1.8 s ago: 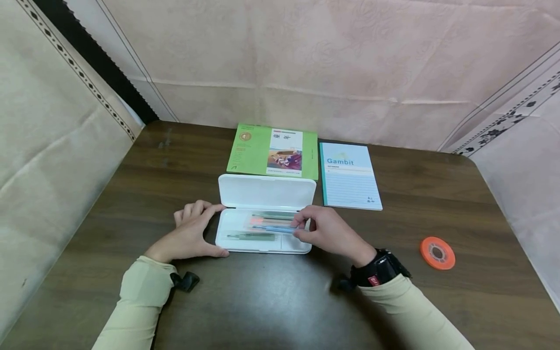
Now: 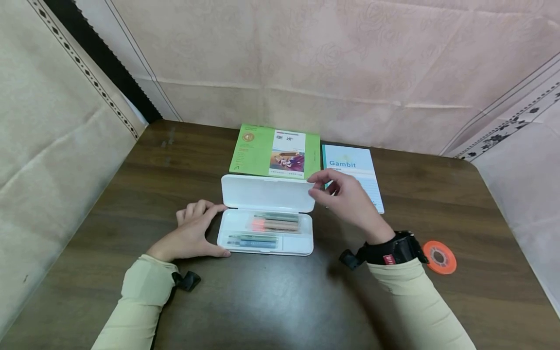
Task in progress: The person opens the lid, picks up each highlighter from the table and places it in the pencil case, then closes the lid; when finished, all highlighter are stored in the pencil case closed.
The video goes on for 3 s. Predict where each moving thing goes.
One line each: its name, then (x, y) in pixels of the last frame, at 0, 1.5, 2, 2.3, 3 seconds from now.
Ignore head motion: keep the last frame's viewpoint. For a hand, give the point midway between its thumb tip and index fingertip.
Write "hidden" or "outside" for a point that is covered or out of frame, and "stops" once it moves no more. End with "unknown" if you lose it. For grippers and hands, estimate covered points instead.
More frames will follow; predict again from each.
white pencil case with hinged lid: (267, 211) (264, 226) (264, 231) stops
right hand: (307, 188) (301, 223) (298, 230) stops

